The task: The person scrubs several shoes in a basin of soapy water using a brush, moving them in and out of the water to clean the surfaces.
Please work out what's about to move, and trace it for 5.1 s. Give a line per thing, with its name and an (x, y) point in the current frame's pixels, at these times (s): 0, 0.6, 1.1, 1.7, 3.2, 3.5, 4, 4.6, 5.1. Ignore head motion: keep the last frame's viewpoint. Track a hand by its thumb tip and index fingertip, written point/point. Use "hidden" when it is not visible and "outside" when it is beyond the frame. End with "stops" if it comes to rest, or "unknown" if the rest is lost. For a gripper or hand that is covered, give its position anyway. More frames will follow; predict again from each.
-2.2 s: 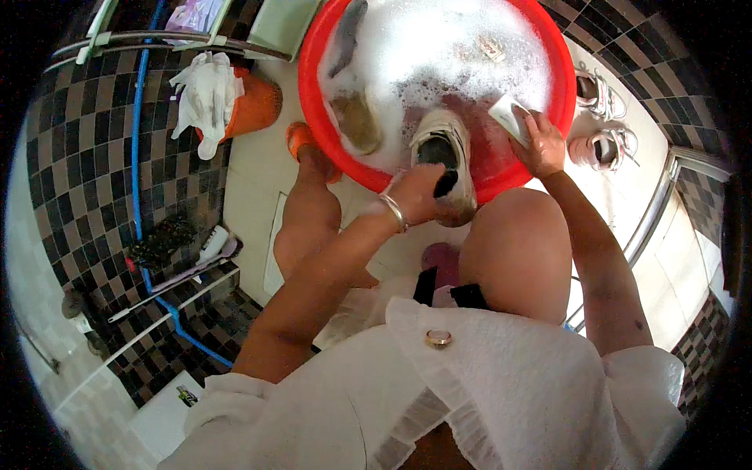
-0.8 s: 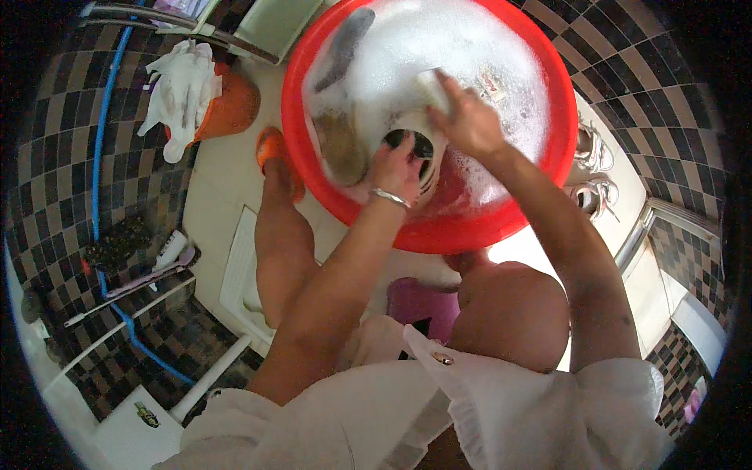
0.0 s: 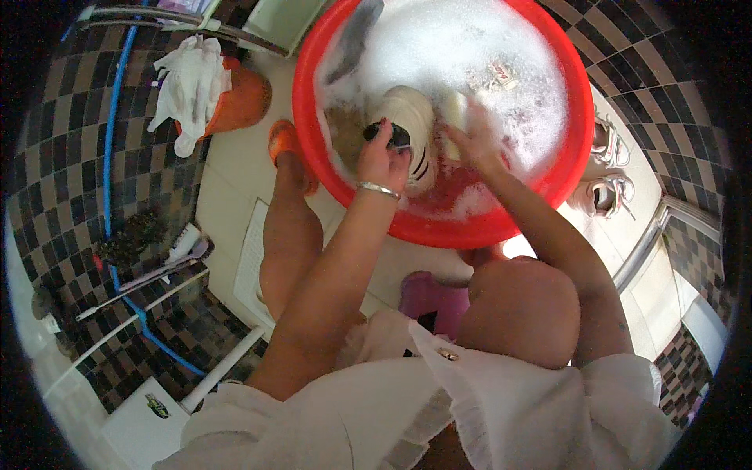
white sneaker with black stripes: (405, 135) (397, 140) (401, 142) (416, 148) (411, 186) (410, 177) (400, 198) (379, 182) (382, 187)
white scrub brush: (454, 121) (432, 123) (447, 145) (412, 104) (407, 134) (444, 135) (390, 161) (427, 121) (421, 123)
left hand: (385, 121)/(388, 117) (372, 134)/(377, 132) (373, 139)/(377, 137) (422, 149)/(414, 133) (419, 220)/(412, 193) (420, 214)/(409, 193) (411, 215)/(402, 196) (359, 264)/(353, 244) (372, 182)/(383, 171)
right hand: (444, 135)/(460, 99) (422, 128)/(444, 103) (441, 153)/(455, 119) (418, 126)/(423, 87) (413, 148)/(405, 110) (446, 150)/(440, 114) (399, 177)/(388, 142) (421, 113)/(419, 103) (416, 117)/(421, 100)

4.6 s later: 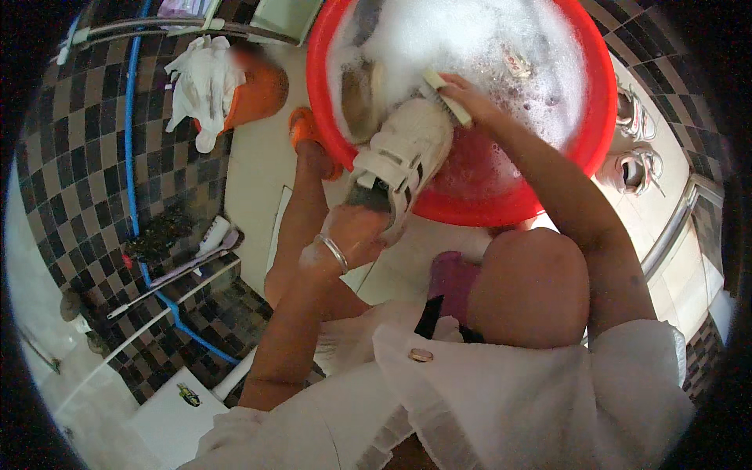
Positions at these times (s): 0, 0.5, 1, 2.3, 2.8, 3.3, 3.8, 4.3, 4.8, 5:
white sneaker with black stripes: (402, 162) (404, 167) (392, 155) (394, 158) (398, 167) (405, 153) (379, 152) (385, 146) (376, 151) (382, 148)
white scrub brush: (447, 99) (441, 100) (419, 131) (423, 133) (387, 140) (411, 97) (427, 149) (414, 148) (387, 90) (408, 76)
left hand: (385, 247)/(379, 226) (393, 162)/(404, 151) (342, 133)/(380, 114) (340, 135)/(379, 118) (355, 124)/(389, 109) (351, 123)/(392, 108) (300, 144)/(344, 116) (315, 136)/(361, 112) (307, 137)/(352, 115) (306, 131)/(342, 112)
right hand: (439, 90)/(437, 81) (435, 95)/(439, 78) (416, 136)/(429, 95) (419, 149)/(424, 102) (391, 157)/(381, 110) (411, 118)/(412, 83) (420, 155)/(433, 122) (398, 141)/(422, 102) (373, 88)/(404, 73) (394, 66)/(421, 57)

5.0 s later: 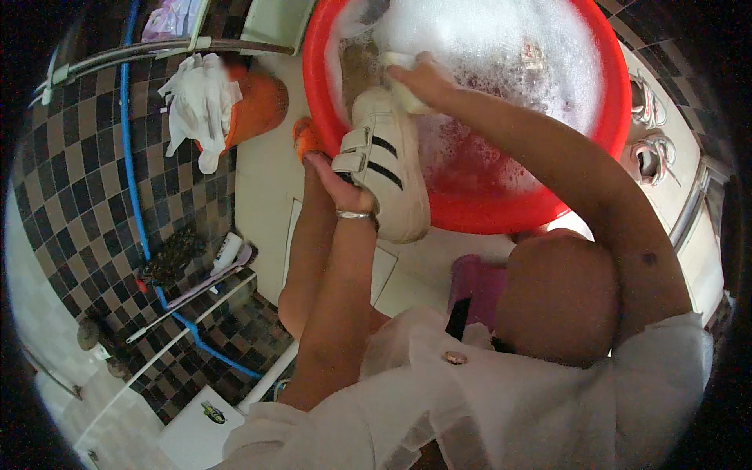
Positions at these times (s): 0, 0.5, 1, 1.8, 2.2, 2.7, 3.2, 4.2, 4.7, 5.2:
white sneaker with black stripes: (387, 160) (369, 168) (371, 165) (395, 172) (380, 180) (405, 166) (393, 162) (437, 196) (438, 200) (433, 195)
white scrub brush: (404, 80) (409, 172) (404, 184) (397, 140) (370, 154) (411, 121) (447, 113) (475, 128) (490, 158) (471, 183)
left hand: (304, 151)/(340, 125) (303, 158)/(335, 136) (331, 158)/(344, 149) (342, 149)/(380, 132) (345, 162)/(371, 136) (343, 151)/(386, 134) (316, 165)/(353, 140) (452, 203)/(463, 201) (450, 251)/(470, 229) (473, 229)/(474, 211)
right hand: (389, 71)/(415, 58) (418, 194)/(408, 146) (392, 155)/(403, 101) (394, 160)/(396, 102) (384, 151)/(381, 96) (416, 141)/(412, 87) (462, 139)/(447, 105) (487, 141)/(458, 114) (498, 178)/(468, 137) (484, 201)/(449, 159)

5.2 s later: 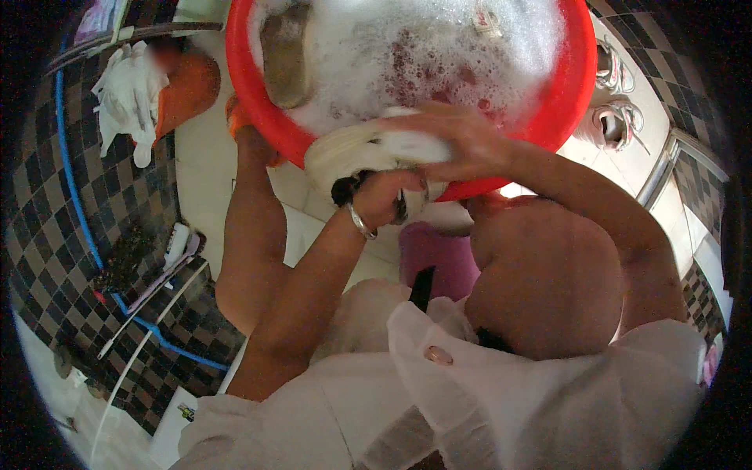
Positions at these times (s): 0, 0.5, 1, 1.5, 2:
white sneaker with black stripes: (374, 162) (380, 158) (397, 146) (394, 158) (399, 162)
white scrub brush: (415, 147) (387, 124) (458, 84) (398, 145) (361, 134)
left hand: (420, 197)/(421, 177) (414, 197)/(417, 183) (409, 194)/(420, 179) (419, 176)/(421, 157) (409, 191)/(417, 162)
right hand: (431, 166)/(389, 121) (405, 146)/(366, 108) (464, 100)/(441, 65) (421, 161)/(374, 143) (382, 148)/(337, 123)

